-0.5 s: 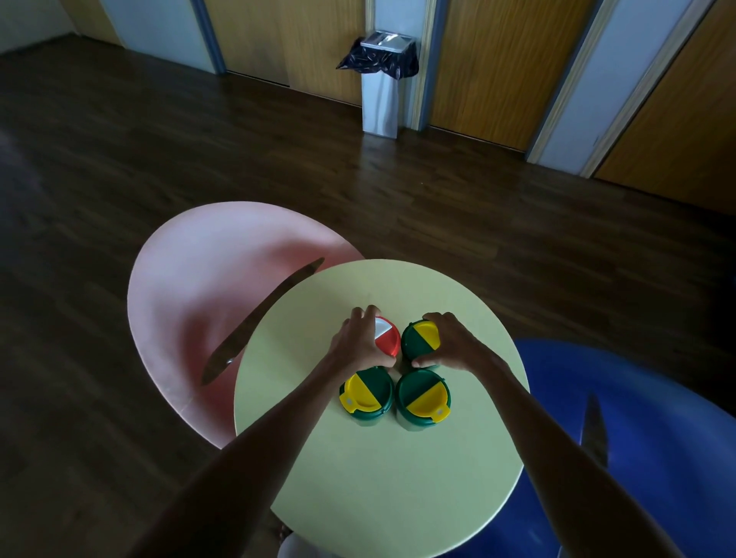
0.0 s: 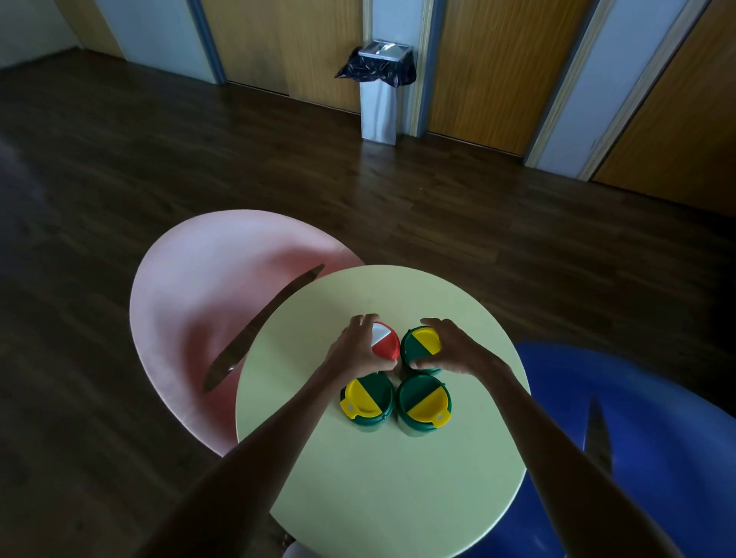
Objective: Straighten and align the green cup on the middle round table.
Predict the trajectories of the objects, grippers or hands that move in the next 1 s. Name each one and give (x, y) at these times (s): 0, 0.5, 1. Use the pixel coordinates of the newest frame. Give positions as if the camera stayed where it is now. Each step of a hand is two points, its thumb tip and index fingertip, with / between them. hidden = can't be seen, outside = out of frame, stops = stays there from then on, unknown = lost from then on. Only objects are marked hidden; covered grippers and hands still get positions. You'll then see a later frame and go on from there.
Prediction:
left hand: (395, 362)/(377, 315) (372, 426)/(344, 374) (379, 432)/(356, 380)
right hand: (411, 364)/(423, 318) (410, 419)/(450, 381) (406, 431)/(438, 384)

